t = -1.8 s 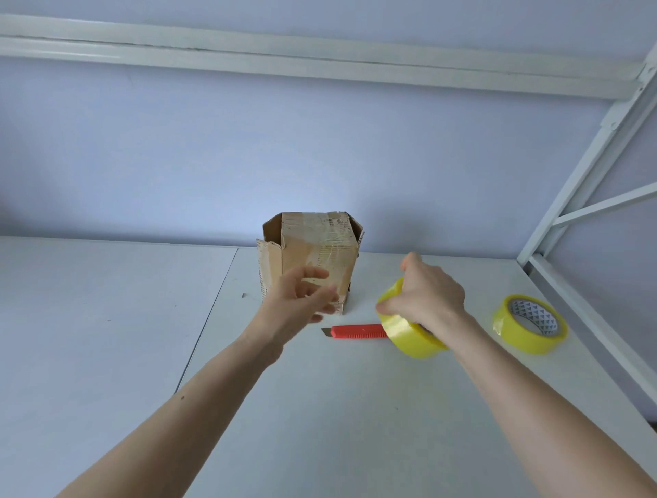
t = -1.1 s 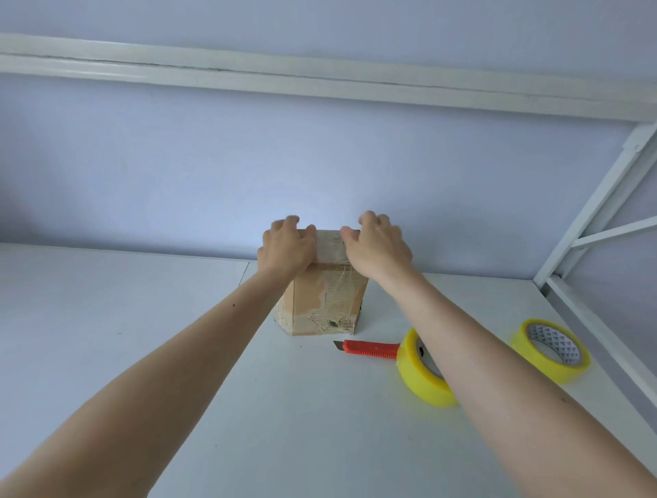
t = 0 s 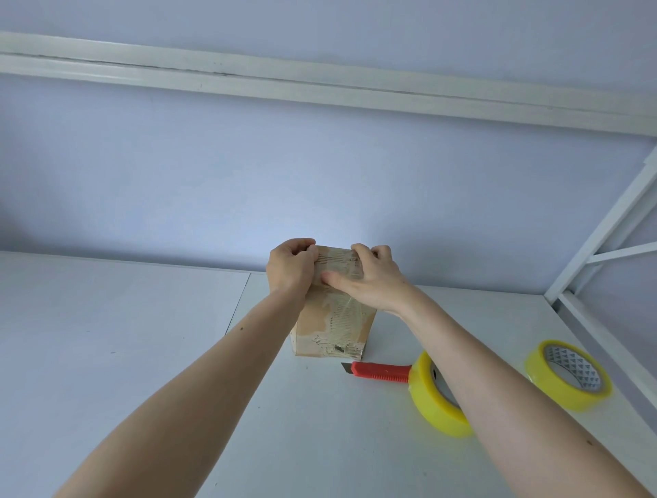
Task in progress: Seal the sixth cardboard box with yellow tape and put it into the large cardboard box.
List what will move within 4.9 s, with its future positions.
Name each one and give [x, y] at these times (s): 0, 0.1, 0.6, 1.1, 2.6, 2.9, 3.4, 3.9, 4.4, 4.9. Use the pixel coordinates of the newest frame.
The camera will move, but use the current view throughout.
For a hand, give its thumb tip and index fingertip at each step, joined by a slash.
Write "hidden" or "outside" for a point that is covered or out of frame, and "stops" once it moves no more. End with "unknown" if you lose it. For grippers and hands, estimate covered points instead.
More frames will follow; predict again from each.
small cardboard box: [334, 301] [333, 301] [333, 301] [332, 301] [296, 367] [295, 369] [300, 367] [299, 369] [297, 365] [310, 323]
left hand: [311, 249]/[314, 240] [312, 249]/[315, 241] [310, 249]/[312, 241] [307, 250]/[311, 242] [279, 292]/[278, 309] [280, 292]/[275, 308] [280, 292]/[273, 309] [281, 293]/[272, 310] [280, 289]/[276, 307] [269, 254]/[302, 259]
right hand: [322, 271]/[350, 249] [327, 264]/[348, 252] [339, 274]/[350, 251] [321, 253]/[347, 261] [295, 293]/[311, 294] [292, 344]/[329, 294] [309, 300]/[318, 285] [293, 323]/[325, 286] [302, 389]/[308, 345] [310, 249]/[353, 276]

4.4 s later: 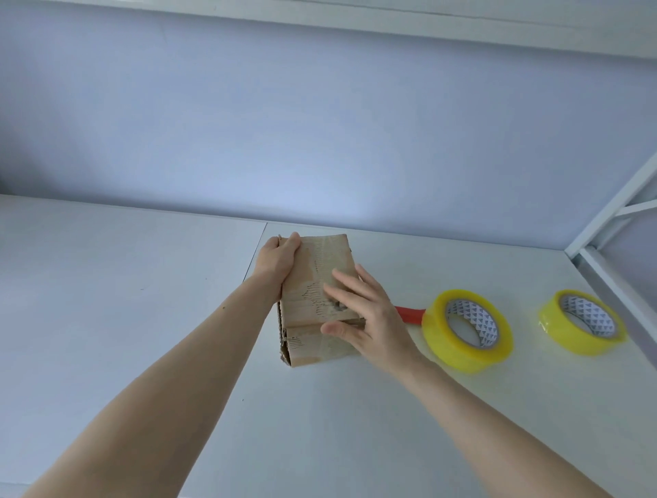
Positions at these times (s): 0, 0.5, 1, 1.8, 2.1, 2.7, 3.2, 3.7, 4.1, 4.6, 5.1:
small cardboard box: [317, 298] [333, 250] [317, 264] [305, 255] [309, 242] [309, 284] [309, 284] [306, 288] [306, 290] [296, 290] [305, 271]
left hand: [298, 233]/[294, 250] [290, 188]/[321, 198] [288, 219]/[307, 219] [290, 208]/[306, 210] [298, 181]/[305, 186] [298, 228]/[302, 240] [301, 228]/[303, 240] [300, 229]/[303, 240] [301, 229]/[303, 241] [300, 229]/[302, 241] [288, 212]/[303, 217]
right hand: [321, 320]/[326, 284] [331, 188]/[372, 216] [302, 233]/[333, 223] [304, 236]/[328, 210] [322, 187]/[341, 215] [313, 237]/[328, 255] [305, 260]/[330, 239] [324, 251]/[334, 245] [328, 248]/[334, 241] [301, 290]/[319, 254] [316, 269]/[333, 252]

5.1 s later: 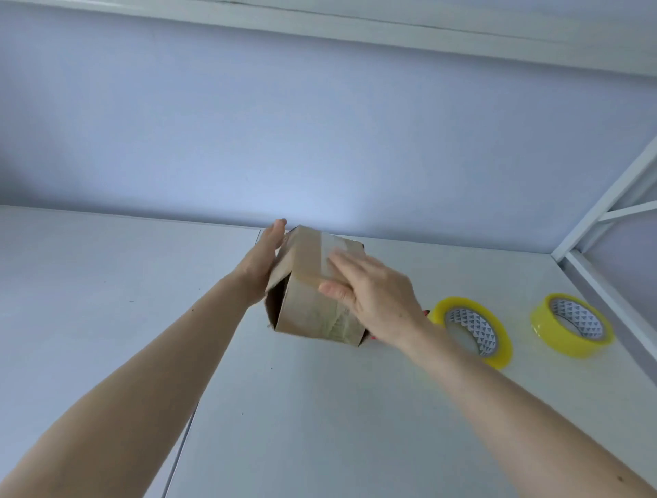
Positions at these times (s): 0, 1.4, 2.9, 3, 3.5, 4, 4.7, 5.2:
small cardboard box: [314, 286] [312, 277] [308, 260] stops
yellow tape roll: [468, 335] [468, 335] [478, 353] [469, 344] [450, 294] [445, 293] [448, 272] [437, 261]
left hand: [285, 221]/[299, 225] [302, 249]/[301, 244] [321, 203]/[320, 189] [341, 206]/[344, 199] [436, 291]/[399, 259] [403, 264]/[397, 257] [391, 248]/[404, 247] [397, 263]/[403, 237]
right hand: [316, 279]/[331, 261] [325, 250]/[325, 257] [448, 297]/[462, 282] [436, 287]/[447, 286] [410, 220]/[438, 210] [408, 217]/[439, 208] [410, 212]/[450, 207] [413, 202]/[440, 205]

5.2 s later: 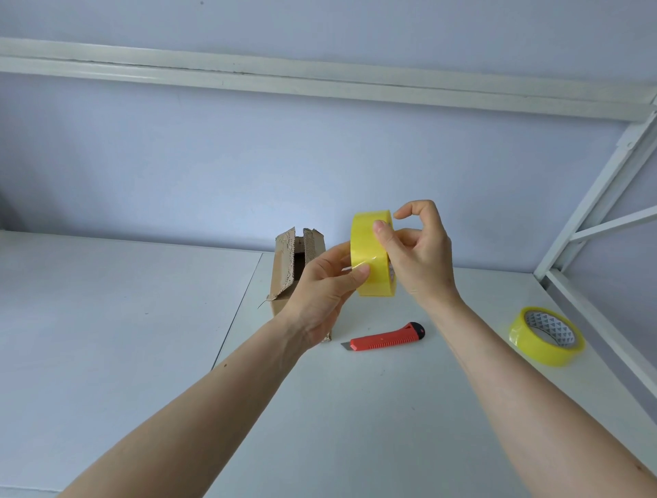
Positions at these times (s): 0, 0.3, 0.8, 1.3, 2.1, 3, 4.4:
yellow tape roll: [373, 254] [366, 263] [363, 284] [350, 333] [315, 354] [311, 318] [310, 314]
left hand: [368, 270]/[374, 249] [365, 256]/[367, 247] [371, 276]/[360, 267] [367, 282]/[360, 280] [331, 304]/[291, 278] [326, 283]/[315, 285] [323, 281]/[323, 288]
right hand: [377, 220]/[398, 221] [372, 236]/[356, 230] [364, 248]/[366, 253] [361, 214]/[362, 226] [318, 233]/[317, 238] [304, 217]/[307, 220] [292, 237]/[303, 239]

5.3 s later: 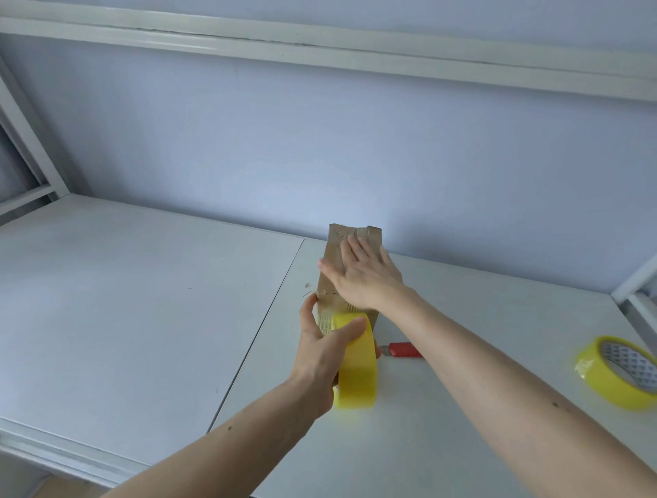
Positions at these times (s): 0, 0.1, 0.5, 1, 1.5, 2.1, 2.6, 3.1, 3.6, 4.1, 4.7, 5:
small cardboard box: [349, 279] [349, 282] [353, 282] [346, 263] [347, 249] [355, 258] [359, 260] [365, 264] [360, 266] [361, 257] [356, 263] [356, 277]
yellow tape roll: [355, 359] [356, 361] [353, 360] [339, 326] [335, 333] [346, 328] [352, 329] [354, 344] [350, 338] [341, 359] [334, 363] [340, 370]
left hand: [369, 320]/[326, 290] [369, 321]/[326, 290] [366, 322]/[330, 293] [352, 299]/[320, 274] [350, 289]/[342, 283] [370, 287]/[341, 278] [368, 298]/[351, 286] [369, 300]/[351, 295] [363, 312]/[348, 291] [368, 317]/[363, 318] [358, 329]/[355, 331] [363, 326]/[366, 341]
right hand: [325, 258]/[347, 238] [322, 266]/[347, 243] [362, 273]/[352, 264] [365, 221]/[349, 240] [374, 185]/[362, 216] [378, 186]/[381, 210] [342, 225]/[354, 208] [336, 260]/[352, 216] [342, 254]/[350, 233] [349, 198]/[357, 206] [344, 201]/[375, 219] [343, 217]/[371, 239]

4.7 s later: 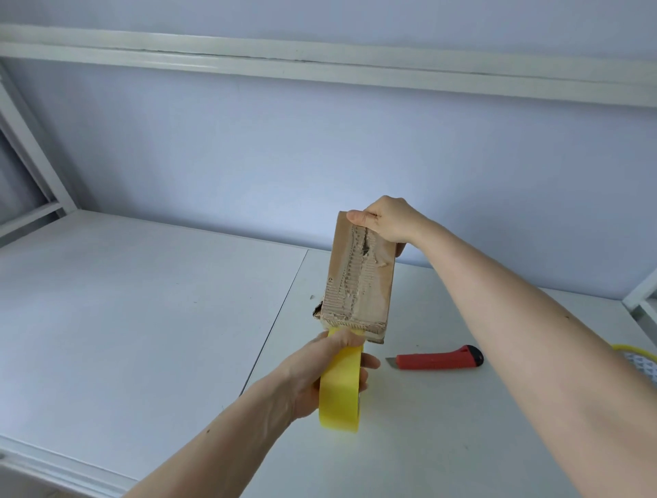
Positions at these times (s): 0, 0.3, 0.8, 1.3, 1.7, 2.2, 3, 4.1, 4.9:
small cardboard box: [360, 277] [362, 291] [367, 298] [367, 297] [367, 293] [371, 279] [379, 261] stops
yellow tape roll: [341, 379] [347, 386] [352, 370] [353, 373] [358, 367] [363, 374] [373, 347] [370, 319] [360, 318]
left hand: [364, 343]/[361, 344] [369, 340]/[372, 355] [370, 328]/[378, 343] [372, 330]/[379, 345] [375, 344]/[382, 342] [381, 325]/[377, 333] [391, 299]/[395, 312] [383, 281]/[377, 286] [376, 279]/[371, 271]
right hand: [347, 213]/[379, 230] [346, 229]/[375, 250] [338, 251]/[360, 232] [349, 256]/[360, 243] [381, 274]/[367, 281] [402, 218]/[382, 245] [353, 205]/[386, 238] [353, 216]/[364, 213] [355, 217]/[370, 206]

